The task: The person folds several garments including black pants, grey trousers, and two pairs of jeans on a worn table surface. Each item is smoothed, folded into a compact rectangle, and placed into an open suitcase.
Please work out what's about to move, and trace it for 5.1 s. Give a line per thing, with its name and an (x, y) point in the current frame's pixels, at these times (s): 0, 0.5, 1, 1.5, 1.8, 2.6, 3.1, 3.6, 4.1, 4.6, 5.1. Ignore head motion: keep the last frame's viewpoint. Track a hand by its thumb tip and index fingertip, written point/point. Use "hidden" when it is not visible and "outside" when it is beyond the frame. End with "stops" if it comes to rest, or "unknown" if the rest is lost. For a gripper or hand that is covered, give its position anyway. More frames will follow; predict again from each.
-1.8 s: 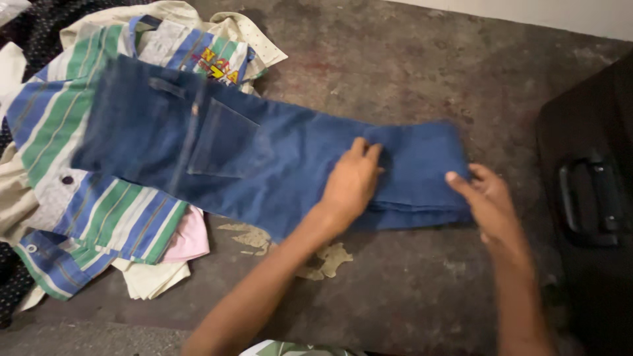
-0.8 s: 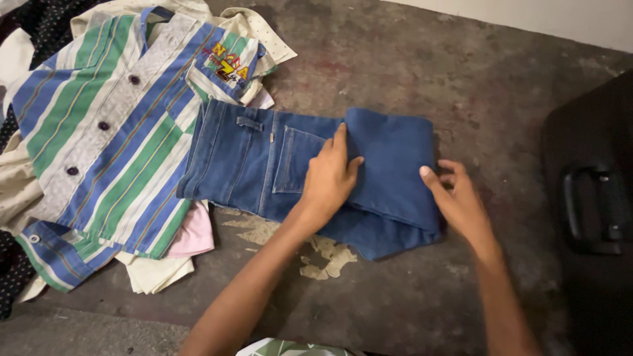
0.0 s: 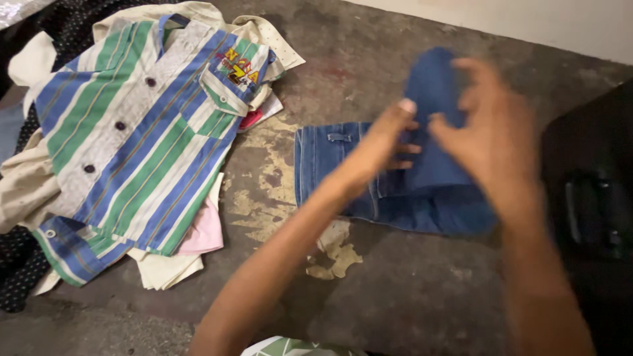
blue denim jeans: (410, 173) (350, 171) (356, 168) (366, 145) (369, 144) (366, 131) (365, 125) (369, 123) (373, 125) (374, 136) (367, 141)
left hand: (404, 111)/(399, 111) (316, 158)/(293, 117) (328, 150)/(312, 110) (344, 111)/(332, 81) (379, 113)/(380, 87) (405, 100)/(406, 93) (394, 86)/(397, 82) (396, 88)/(407, 80) (346, 99)/(333, 80) (379, 115)/(381, 84) (367, 129)/(351, 96)
right hand: (433, 123)/(457, 69) (334, 170)/(338, 132) (336, 184)/(334, 142) (349, 154)/(353, 114) (353, 155)/(371, 119) (358, 146)/(364, 123) (358, 136)/(364, 114) (356, 141)/(367, 109) (428, 167)/(406, 121) (373, 119)/(384, 95) (369, 140)/(398, 109)

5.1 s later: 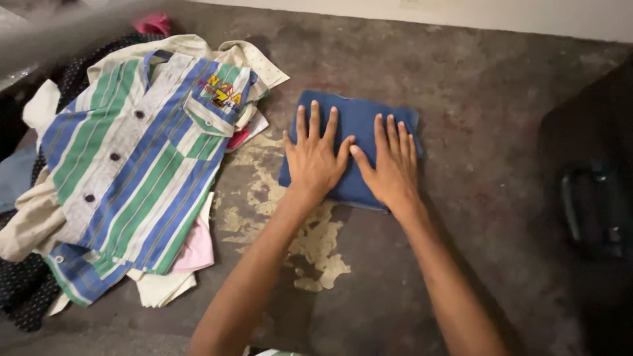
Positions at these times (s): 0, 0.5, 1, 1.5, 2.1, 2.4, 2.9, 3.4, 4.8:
blue denim jeans: (353, 150) (352, 154) (351, 144) (358, 124) (386, 157) (377, 169) (370, 167) (375, 178) outside
left hand: (352, 139)/(333, 108) (330, 202)/(328, 157) (325, 207)/(330, 162) (318, 183)/(328, 136) (349, 108)/(334, 78) (370, 161)/(363, 124) (355, 151)/(321, 117) (346, 169)/(317, 139) outside
right hand: (355, 149)/(383, 115) (378, 212)/(385, 173) (406, 191)/(387, 165) (412, 157)/(398, 132) (442, 100)/(433, 95) (388, 145)/(397, 117) (394, 148)/(422, 122) (403, 165)/(422, 165) unknown

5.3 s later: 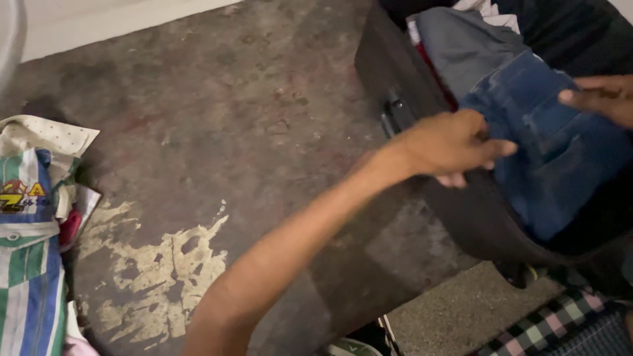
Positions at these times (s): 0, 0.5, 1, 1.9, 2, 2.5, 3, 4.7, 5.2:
blue denim jeans: (549, 143) (536, 144) (535, 153) (535, 153) (539, 150) (568, 164) hidden hidden hidden
blue, green and white striped shirt: (22, 267) (22, 267) (22, 267) (22, 267) (22, 267) (22, 267) (22, 267) (264, 227) (245, 188)
left hand: (519, 150)/(480, 168) (488, 142)/(489, 129) (473, 134)/(479, 127) (476, 119)/(475, 119) (486, 111)/(484, 110) (430, 129)/(431, 95) (200, 225)/(193, 198) (207, 152)/(180, 122) (146, 105)/(140, 88)
right hand: (560, 101)/(557, 102) (533, 118)/(538, 82) (528, 142)/(515, 108) (536, 144)/(518, 110) (539, 140)/(520, 106) (440, 116)/(435, 79) (205, 218)/(185, 187) (327, 173)/(329, 183) (305, 133)/(310, 128)

